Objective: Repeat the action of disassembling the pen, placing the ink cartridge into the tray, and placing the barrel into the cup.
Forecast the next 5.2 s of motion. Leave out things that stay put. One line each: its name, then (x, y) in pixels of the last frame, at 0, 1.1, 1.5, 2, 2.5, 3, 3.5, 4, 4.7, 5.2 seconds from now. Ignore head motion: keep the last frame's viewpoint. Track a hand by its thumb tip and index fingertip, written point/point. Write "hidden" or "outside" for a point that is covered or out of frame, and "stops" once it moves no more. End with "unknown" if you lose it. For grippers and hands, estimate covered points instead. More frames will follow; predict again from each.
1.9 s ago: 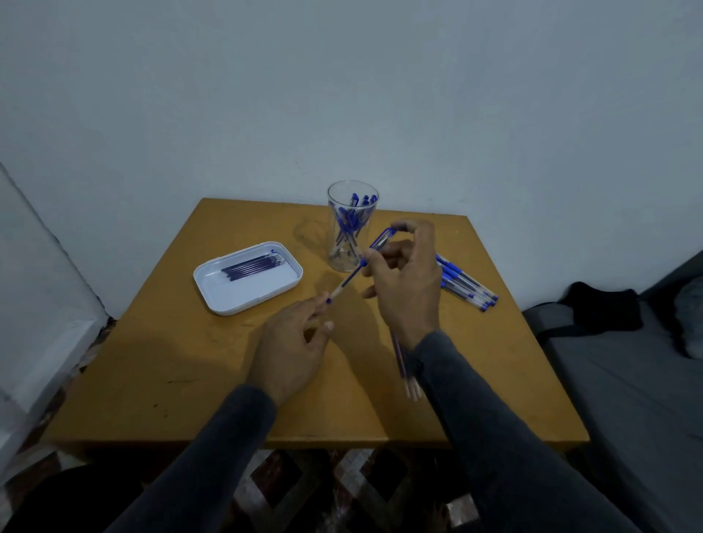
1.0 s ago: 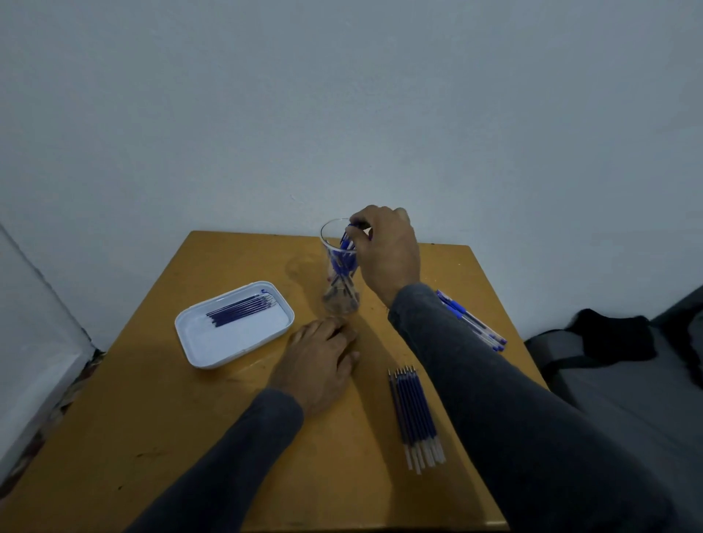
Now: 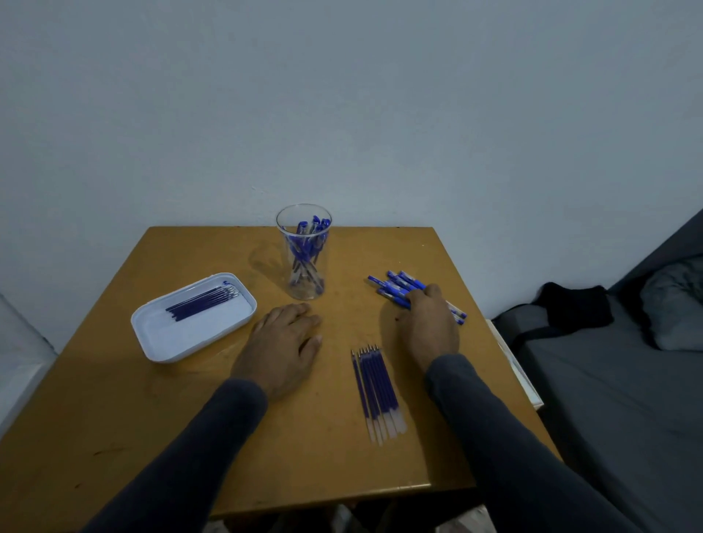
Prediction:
clear pen with blue grip: (395, 298) (367, 303) (304, 351) (288, 379) (291, 378) (288, 378) (272, 368) (275, 376) (285, 384) (285, 381)
blue pen cap: hidden hidden hidden hidden hidden hidden (298, 379) (285, 387) (271, 393) (271, 393)
left hand: (320, 331)/(320, 311) (324, 343)/(326, 325) (291, 349)/(305, 360) (287, 384)/(291, 370) (288, 383)/(293, 374) (286, 382)/(293, 384) (269, 372)/(276, 363) (275, 385)/(274, 355) (282, 390)/(284, 365) (280, 387)/(283, 366)
right hand: (407, 309)/(408, 297) (365, 312)/(372, 277) (290, 363)/(311, 320) (298, 358)/(295, 357) (301, 361)/(294, 362) (302, 359)/(295, 362) (315, 344)/(308, 346) (302, 362)/(300, 361) (300, 357)/(304, 372) (302, 362)/(300, 362)

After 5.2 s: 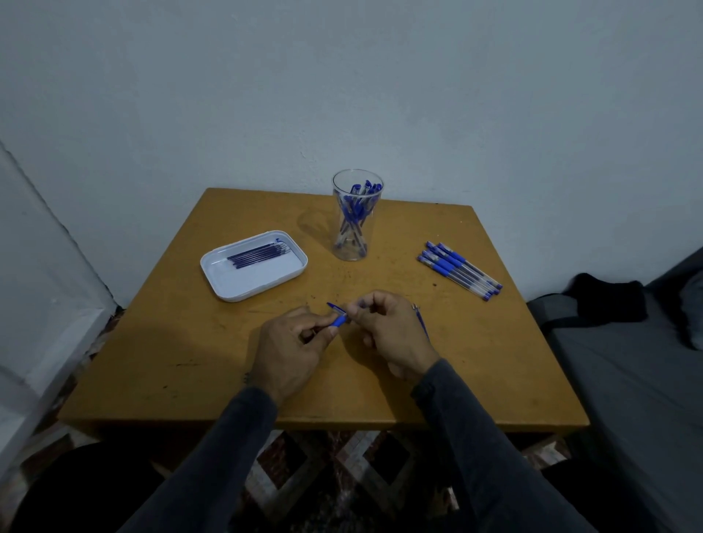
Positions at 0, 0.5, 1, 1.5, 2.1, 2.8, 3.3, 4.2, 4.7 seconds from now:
clear pen with blue grip: (336, 322) (336, 322) (335, 320) (325, 309) (329, 307) (330, 312) (331, 312) (328, 308) (228, 278)
blue ink cartridge: hidden hidden hidden (336, 297) (342, 294) (425, 290) (427, 321) (422, 320) hidden
left hand: (332, 326)/(335, 309) (333, 326)/(335, 310) (331, 326)/(335, 309) (320, 315)/(322, 299) (324, 314)/(324, 292) (323, 320)/(327, 298) (322, 322)/(326, 300) (319, 316)/(323, 296) (219, 287)/(218, 273)
right hand: (352, 307)/(349, 308) (355, 305)/(352, 301) (359, 300)/(354, 300) (351, 306)/(344, 290) (346, 292)/(336, 303) (427, 290)/(424, 281) (431, 310)/(429, 309) (429, 311)/(423, 314) (300, 271)/(296, 266)

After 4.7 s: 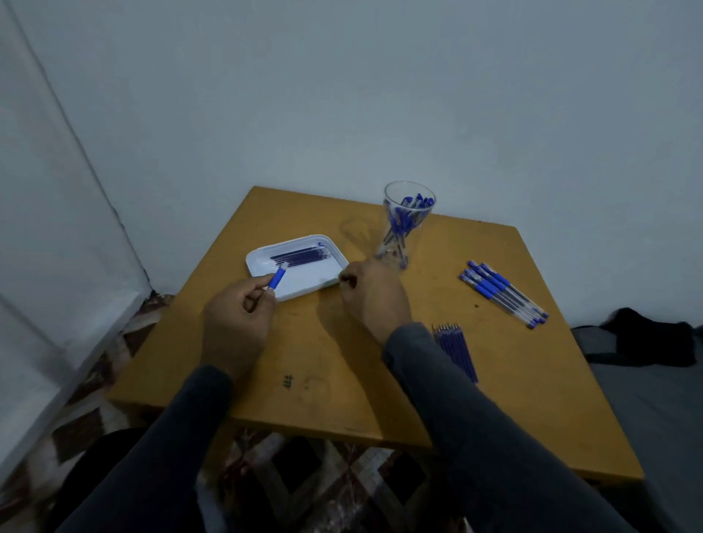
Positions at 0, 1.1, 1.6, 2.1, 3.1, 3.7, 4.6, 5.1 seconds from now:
clear pen with blue grip: (276, 279) (225, 280) (303, 299) (375, 329) (376, 334) stops
small metal pen tip: hidden hidden hidden hidden hidden hidden (409, 305) (405, 319)
blue ink cartridge: hidden (273, 264) (337, 283) (437, 298) (424, 310) (396, 323) stops
left hand: (267, 287)/(267, 274) (216, 290)/(217, 272) (294, 306)/(299, 289) (365, 337)/(375, 318) stops
right hand: (345, 279)/(340, 273) (286, 257)/(279, 256) (363, 278)/(343, 273) (421, 305)/(414, 314) (400, 319)/(395, 330) (433, 310)/(419, 307) (417, 305)/(410, 305) (414, 320)/(407, 320)

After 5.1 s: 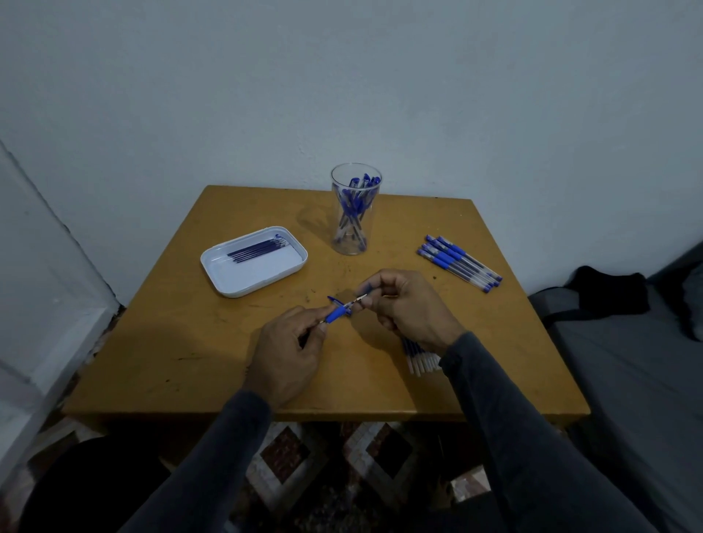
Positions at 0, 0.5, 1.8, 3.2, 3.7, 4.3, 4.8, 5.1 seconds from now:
clear pen with blue grip: (333, 315) (335, 318) (305, 292) (337, 312) (333, 314) (394, 172) (361, 176) (353, 191)
blue pen cap: (338, 303) (338, 303) (339, 302) (356, 296) (355, 297) (425, 155) (370, 157) hidden
small metal pen tip: (361, 297) (355, 308) (317, 271) hidden hidden hidden hidden hidden
left hand: (323, 323)/(334, 301) (327, 325)/(337, 303) (302, 307)/(299, 282) (324, 325)/(331, 301) (321, 323)/(330, 302) (352, 295)/(345, 267) (370, 281)/(367, 260) (369, 281)/(366, 262)
right hand: (368, 296)/(361, 296) (352, 302)/(351, 301) (339, 302)/(348, 291) (356, 300)/(353, 283) (346, 305)/(347, 282) (414, 163)/(426, 142) (371, 156)/(370, 138) (366, 164)/(363, 166)

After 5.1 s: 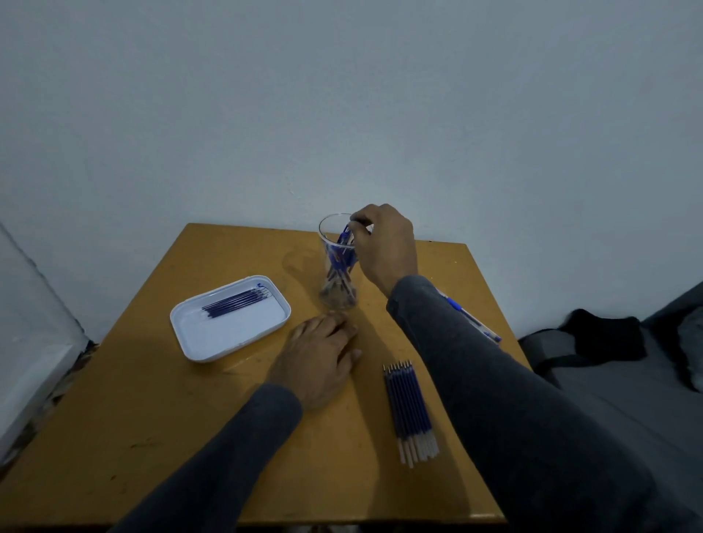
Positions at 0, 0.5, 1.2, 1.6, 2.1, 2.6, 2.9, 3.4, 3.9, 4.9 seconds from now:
clear pen with blue grip: hidden hidden (433, 321) (428, 319) (361, 359) (332, 386) (331, 391) (331, 388) (293, 364) (316, 390)
left hand: (358, 345)/(356, 320) (357, 346)/(355, 323) (359, 346)/(356, 322) (358, 348)/(353, 326) (336, 362)/(351, 366) (326, 395)/(329, 390) (327, 396)/(335, 386) (322, 392)/(337, 384) (289, 373)/(297, 356) (312, 397)/(314, 365)
right hand: (357, 218)/(354, 220) (414, 282)/(410, 276) (443, 329)/(448, 315) (435, 330)/(437, 316) (346, 373)/(348, 368) (344, 374)/(338, 374) (347, 380)/(338, 382) (349, 376)/(338, 376) (352, 374)/(347, 366) (337, 363)/(338, 379)

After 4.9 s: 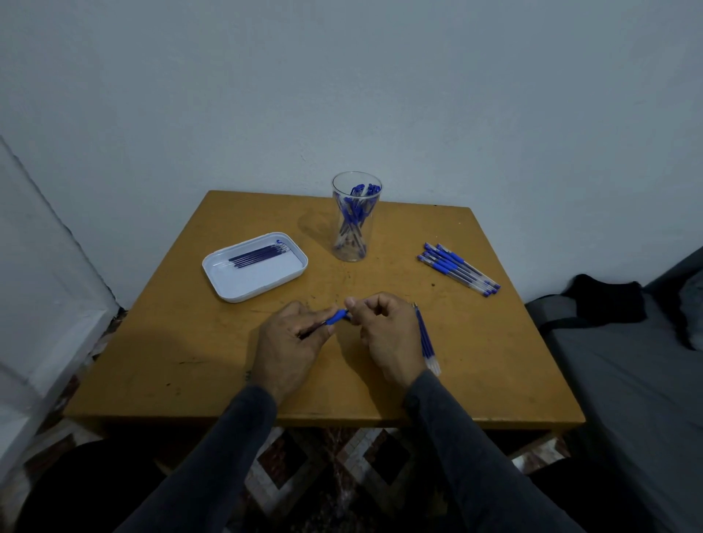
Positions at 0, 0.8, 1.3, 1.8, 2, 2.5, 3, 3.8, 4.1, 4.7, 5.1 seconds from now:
clear pen with blue grip: (333, 319) (334, 318) (331, 312) (328, 310) (328, 310) (339, 314) (339, 316) (339, 316) (339, 316) (283, 273) (173, 276)
small metal pen tip: hidden hidden (370, 293) (350, 329) (351, 329) (349, 334) (349, 334) (349, 334) (349, 334) (349, 334) hidden
blue ink cartridge: hidden hidden (347, 300) (343, 296) (343, 297) (353, 303) (438, 300) (426, 320) (425, 321) hidden hidden
left hand: (330, 324)/(331, 297) (329, 323)/(331, 299) (325, 318)/(327, 295) (324, 317)/(325, 293) (324, 316)/(323, 292) (331, 323)/(334, 306) (332, 322)/(334, 307) (330, 321)/(332, 306) (331, 322)/(333, 307) (275, 281)/(276, 271) (161, 282)/(167, 277)
right hand: (351, 294)/(352, 309) (354, 301)/(352, 304) (369, 294)/(362, 288) (346, 326)/(342, 314) (348, 328)/(345, 313) (360, 293)/(350, 304) (440, 296)/(433, 293) (429, 315)/(422, 314) (428, 316)/(421, 317) (361, 281)/(363, 274) (253, 262)/(241, 257)

